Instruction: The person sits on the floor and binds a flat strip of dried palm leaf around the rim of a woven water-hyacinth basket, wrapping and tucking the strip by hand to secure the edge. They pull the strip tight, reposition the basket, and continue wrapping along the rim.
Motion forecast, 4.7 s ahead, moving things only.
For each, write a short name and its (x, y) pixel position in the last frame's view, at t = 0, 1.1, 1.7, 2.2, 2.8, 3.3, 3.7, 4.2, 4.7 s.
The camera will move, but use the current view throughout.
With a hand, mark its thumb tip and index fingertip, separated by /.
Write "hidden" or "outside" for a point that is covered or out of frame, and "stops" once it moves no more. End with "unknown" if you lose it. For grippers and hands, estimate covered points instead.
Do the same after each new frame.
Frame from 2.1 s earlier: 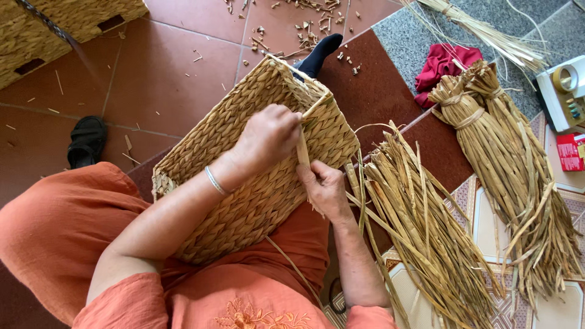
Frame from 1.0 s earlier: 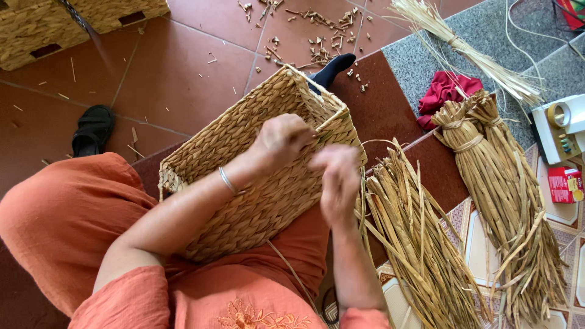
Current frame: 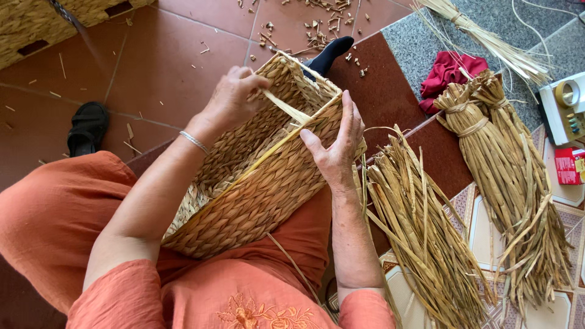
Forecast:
flat dried leaf strip: (283, 106) (280, 113) (281, 110) (287, 109) (287, 111) (289, 112) (302, 131) (310, 163) (308, 167)
left hand: (274, 97)/(274, 80) (294, 119)/(299, 110) (298, 122)/(297, 113) (302, 128)/(307, 119) (299, 125)/(305, 118) (303, 118)/(311, 115) (307, 118)/(307, 119) (306, 138)/(305, 122) (301, 141)/(302, 134)
right hand: (304, 133)/(347, 93) (298, 135)/(346, 95) (300, 134)/(346, 93) (293, 136)/(346, 96) (297, 133)/(333, 112) (301, 138)/(309, 140) (311, 160)/(317, 162) (329, 199)/(333, 202) (313, 183)/(313, 175)

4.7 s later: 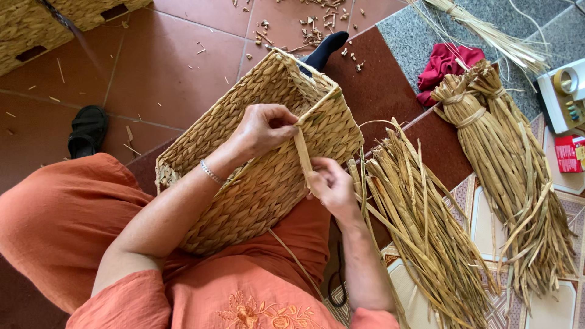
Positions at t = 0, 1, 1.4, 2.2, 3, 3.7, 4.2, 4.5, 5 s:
woven water-hyacinth basket: (259, 156) (261, 150) (270, 145) (273, 150) (277, 144) (267, 132) (266, 128) (260, 125) (260, 123)
flat dried leaf strip: (303, 155) (304, 156) (305, 155) (321, 161) (299, 123) (270, 82) (274, 88) stops
thin leaf sliver: hidden hidden hidden (283, 149) (297, 147) (308, 145) hidden hidden hidden
left hand: (296, 129)/(297, 123) (281, 139)/(289, 127) (300, 169)/(296, 168) (258, 177)/(259, 178) (306, 127)/(307, 116) (260, 70)/(251, 58) (257, 74)/(259, 67) (274, 88)/(280, 83) (282, 97)/(282, 90)
right hand: (310, 171)/(310, 165) (305, 188)/(304, 194) (320, 186)/(305, 195) (347, 183)/(338, 200) (358, 175)/(320, 183) (307, 130)/(313, 134) (309, 126)/(298, 107) (305, 123)/(292, 103) (303, 123)/(292, 103)

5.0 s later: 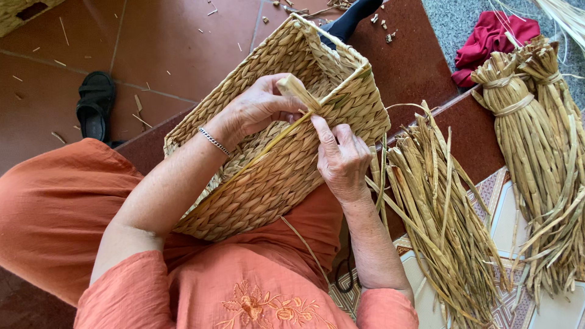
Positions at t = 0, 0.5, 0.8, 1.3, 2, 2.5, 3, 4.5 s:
woven water-hyacinth basket: (278, 132) (279, 134) (277, 133) (280, 133) (280, 135) (278, 147) (273, 144) (303, 158)
flat dried leaf strip: (297, 91) (306, 94) (305, 91) (302, 100) (316, 151) (315, 149) (312, 152) (272, 102)
left hand: (305, 102)/(305, 92) (312, 111)/(313, 102) (310, 107)/(314, 99) (314, 114)/(320, 105) (310, 125)/(317, 113) (307, 138)/(307, 127) (306, 133)/(300, 130) (317, 111)/(314, 109)
right hand: (326, 133)/(316, 113) (327, 135)/(317, 118) (325, 134)/(317, 120) (314, 118)/(325, 121) (324, 190)/(330, 190) (313, 170)/(314, 182) (305, 172)/(313, 189) (374, 227)/(375, 226)

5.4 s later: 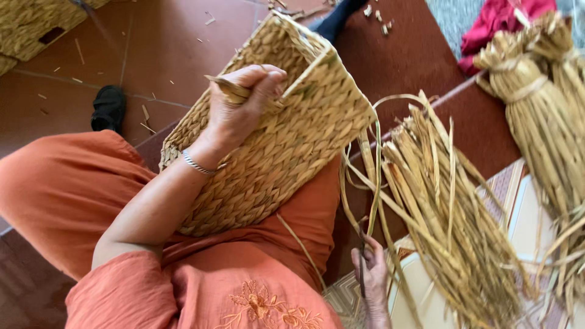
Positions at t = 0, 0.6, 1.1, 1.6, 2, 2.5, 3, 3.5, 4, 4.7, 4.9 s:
woven water-hyacinth basket: (268, 130) (221, 118) (190, 117) (201, 120) (201, 119) (226, 124) (222, 130) (205, 120) (206, 119) (212, 121) (213, 121)
flat dried leaf strip: (236, 90) (224, 102) (209, 97) (225, 113) (205, 81) (238, 94) (232, 88) (222, 86) (228, 85) (235, 87) (234, 88)
dark metal scissors: (362, 256) (287, 133) (266, 133) (270, 142) (321, 185) (328, 245) (297, 256) stops
thin leaf sliver: hidden hidden hidden hidden (202, 24) (179, 49) (191, 61) stops
left hand: (279, 75)/(282, 74) (258, 77)/(256, 70) (239, 72)/(232, 68) (248, 85)/(248, 83) (217, 73)/(208, 28) (226, 86)/(225, 74) (221, 84)/(227, 81) (224, 90)/(232, 84) (235, 97)/(239, 84) (241, 98)/(245, 89) (239, 97)/(245, 89)
right hand: (352, 249)/(365, 233) (273, 146)/(293, 110) (258, 143)/(277, 107) (266, 147)/(287, 110) (311, 189)/(336, 171) (322, 250)/(338, 229) (300, 182)/(301, 173) (253, 123)/(230, 104) (250, 124)/(226, 106) (260, 126)/(241, 103) (260, 125)/(242, 104)

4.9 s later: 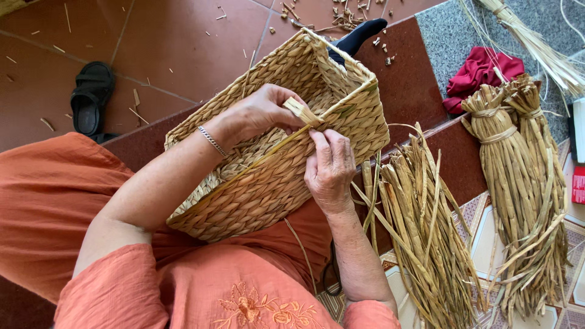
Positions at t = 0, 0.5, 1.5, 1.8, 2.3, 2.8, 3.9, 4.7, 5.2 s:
flat dried leaf strip: (302, 111) (304, 114) (313, 156) (308, 148) (304, 150) (296, 156) (288, 144) (283, 114) (297, 124)
left hand: (307, 121)/(311, 113) (306, 120)/(312, 120) (305, 133)/(303, 129) (303, 139)/(296, 136) (305, 135)/(298, 129) (307, 146)/(303, 134) (295, 140)/(307, 128) (288, 113)/(285, 101) (282, 123)/(286, 115)
right hand: (321, 149)/(315, 129) (309, 132)/(318, 133) (328, 182)/(328, 180) (303, 163)/(304, 178) (297, 168)/(301, 181) (310, 164)/(304, 174) (318, 120)/(313, 114) (309, 130)/(319, 116) (308, 133)/(318, 114)

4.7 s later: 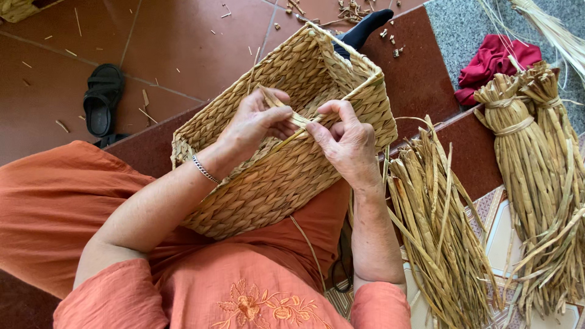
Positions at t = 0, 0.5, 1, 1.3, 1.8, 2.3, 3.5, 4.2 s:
flat dried leaf strip: (283, 109) (298, 119) (297, 114) (295, 113) (302, 114) (303, 117) (307, 156) (297, 150)
left hand: (288, 108)/(285, 96) (283, 119)/(287, 110) (291, 114)/(294, 109) (291, 119)/(293, 109) (305, 126)/(309, 113) (301, 125)/(305, 113) (297, 140)/(296, 134) (291, 142)/(284, 140)
right hand: (309, 125)/(320, 110) (309, 127)/(318, 108) (309, 135)/(324, 114) (312, 145)/(305, 132) (312, 144)/(306, 132) (305, 146)/(308, 138) (316, 176)/(317, 179) (293, 159)/(300, 176)

